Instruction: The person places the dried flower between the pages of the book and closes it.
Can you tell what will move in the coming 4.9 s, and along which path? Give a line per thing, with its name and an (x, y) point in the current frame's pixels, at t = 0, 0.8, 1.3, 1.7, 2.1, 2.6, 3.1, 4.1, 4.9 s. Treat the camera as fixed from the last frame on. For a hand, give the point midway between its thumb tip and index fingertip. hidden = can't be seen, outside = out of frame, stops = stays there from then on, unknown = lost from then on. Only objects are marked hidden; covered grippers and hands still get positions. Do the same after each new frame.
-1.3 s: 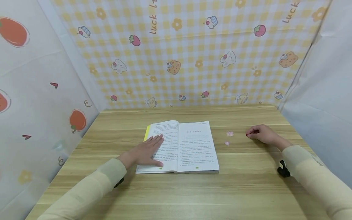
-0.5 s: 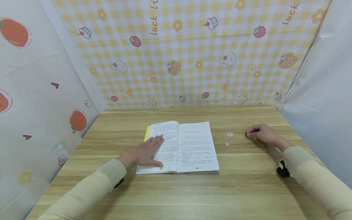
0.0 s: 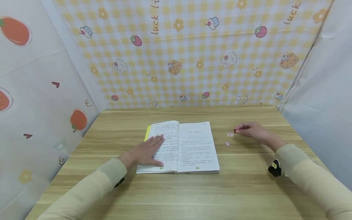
dark red dried flower: (235, 131) (203, 135) (188, 140) (183, 146) stops
right hand: (235, 132) (202, 135) (188, 140) (182, 146) (182, 148) (183, 146) (192, 135) (202, 124) (202, 127)

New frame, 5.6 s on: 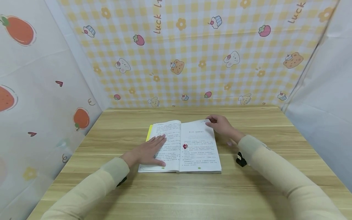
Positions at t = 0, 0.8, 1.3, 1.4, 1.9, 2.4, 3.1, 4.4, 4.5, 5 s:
right hand: (204, 121) (210, 123) (198, 135) (195, 137) (182, 145) (175, 152) (171, 156) (171, 156) (172, 154) (190, 140)

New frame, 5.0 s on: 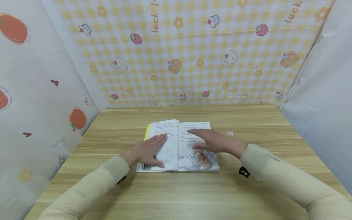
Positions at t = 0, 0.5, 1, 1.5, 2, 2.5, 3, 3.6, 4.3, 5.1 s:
small pink dried flower: (228, 143) (228, 143) (228, 143) (227, 142) (227, 143) (227, 143) (227, 143) (214, 138) (192, 141) (182, 148)
right hand: (188, 140) (214, 134) (225, 141) (226, 142) (225, 144) (226, 145) (226, 143) (214, 138) (191, 142) (181, 147)

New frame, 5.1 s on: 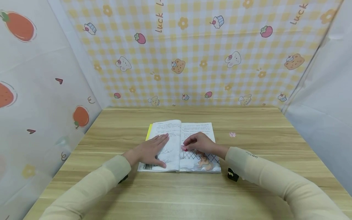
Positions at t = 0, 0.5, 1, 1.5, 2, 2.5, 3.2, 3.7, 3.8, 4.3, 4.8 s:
right hand: (183, 147) (185, 142) (196, 130) (203, 128) (205, 127) (205, 127) (205, 124) (209, 122) (209, 123) (196, 130) (183, 145)

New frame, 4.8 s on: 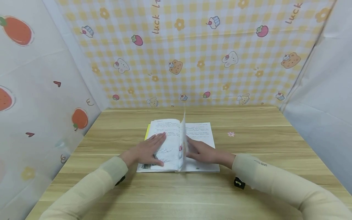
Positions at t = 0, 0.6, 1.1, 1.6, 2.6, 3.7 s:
left hand: (163, 150) (147, 129) (153, 125) (164, 148) (165, 150) (165, 151)
right hand: (181, 145) (174, 155) (170, 158) (169, 160) (183, 147) (227, 130)

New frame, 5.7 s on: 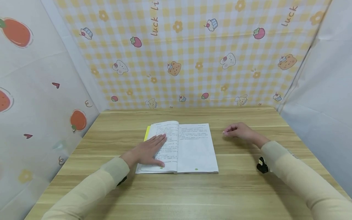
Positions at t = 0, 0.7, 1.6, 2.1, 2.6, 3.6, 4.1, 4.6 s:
larger pale pink dried flower: (225, 133) (202, 138) (182, 148) stops
right hand: (223, 135) (200, 139) (181, 148) (180, 149) (183, 142) (204, 137) (205, 139) unknown

